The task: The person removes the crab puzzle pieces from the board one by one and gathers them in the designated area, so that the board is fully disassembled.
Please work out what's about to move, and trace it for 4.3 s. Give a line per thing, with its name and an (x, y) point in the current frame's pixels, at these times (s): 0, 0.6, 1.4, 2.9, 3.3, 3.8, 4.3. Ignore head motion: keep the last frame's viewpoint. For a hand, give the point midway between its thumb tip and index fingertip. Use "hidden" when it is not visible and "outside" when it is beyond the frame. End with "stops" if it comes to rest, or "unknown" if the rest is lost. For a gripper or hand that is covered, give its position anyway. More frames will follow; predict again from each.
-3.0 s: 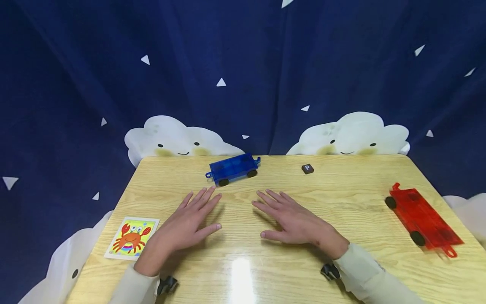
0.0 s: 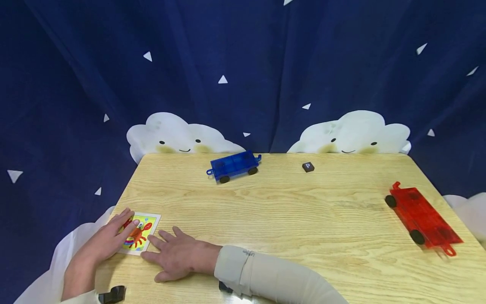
crab puzzle board: (135, 234) (144, 231) (184, 223) (232, 216) stops
left hand: (139, 217) (147, 217) (185, 210) (224, 209) stops

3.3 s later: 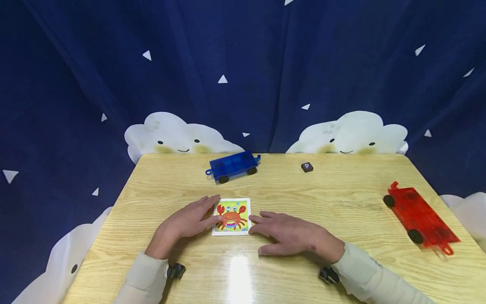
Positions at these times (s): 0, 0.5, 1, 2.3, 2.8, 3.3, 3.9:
left hand: (223, 207) (222, 207) (222, 207) (243, 242) stops

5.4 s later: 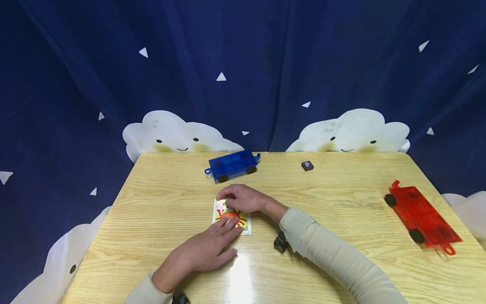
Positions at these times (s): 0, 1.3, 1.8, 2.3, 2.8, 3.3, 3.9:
yellow puzzle piece with red claw: (222, 205) (221, 207) (221, 207) (221, 207) (222, 206) (224, 205) (251, 201)
right hand: (224, 200) (222, 200) (222, 200) (222, 201) (223, 200) (225, 199) (251, 193)

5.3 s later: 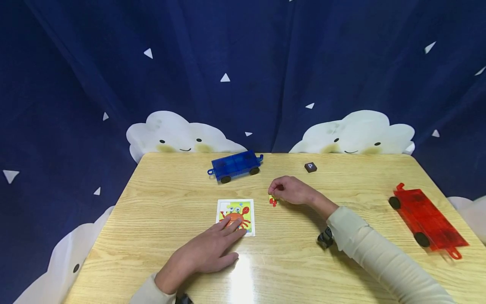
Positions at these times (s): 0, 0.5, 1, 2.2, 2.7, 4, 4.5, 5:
yellow puzzle piece with crab eyes: (235, 207) (235, 207) (235, 207) (235, 207) (235, 207) (234, 207) (236, 205) (248, 202)
right hand: (274, 194) (271, 193) (255, 197) (234, 206) (236, 205) (233, 200) (235, 199) (249, 195)

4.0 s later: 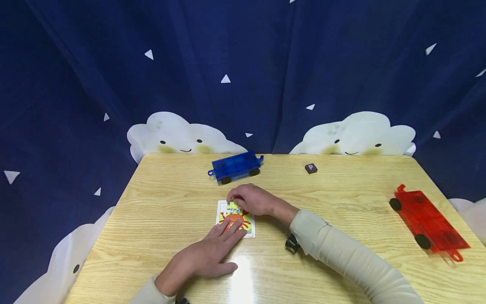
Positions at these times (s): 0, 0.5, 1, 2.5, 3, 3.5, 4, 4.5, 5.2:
yellow puzzle piece with crab eyes: (235, 208) (236, 206) (248, 203) (299, 201) stops
right hand: (233, 201) (235, 200) (249, 196) (298, 196) (299, 195) (298, 194) (297, 194) (281, 194) (252, 201)

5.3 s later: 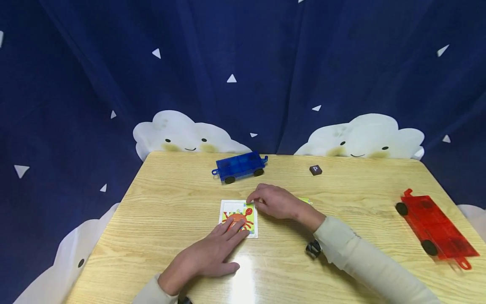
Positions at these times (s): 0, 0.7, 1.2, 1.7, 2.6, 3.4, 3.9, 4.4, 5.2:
puzzle piece with red claw and blue bubble: (249, 209) (249, 209) (249, 209) (248, 209) (249, 209) (263, 208) (292, 203) (317, 200) (327, 202)
right hand: (253, 203) (248, 208) (248, 208) (249, 208) (246, 200) (262, 199) (292, 195) (318, 192) (327, 195)

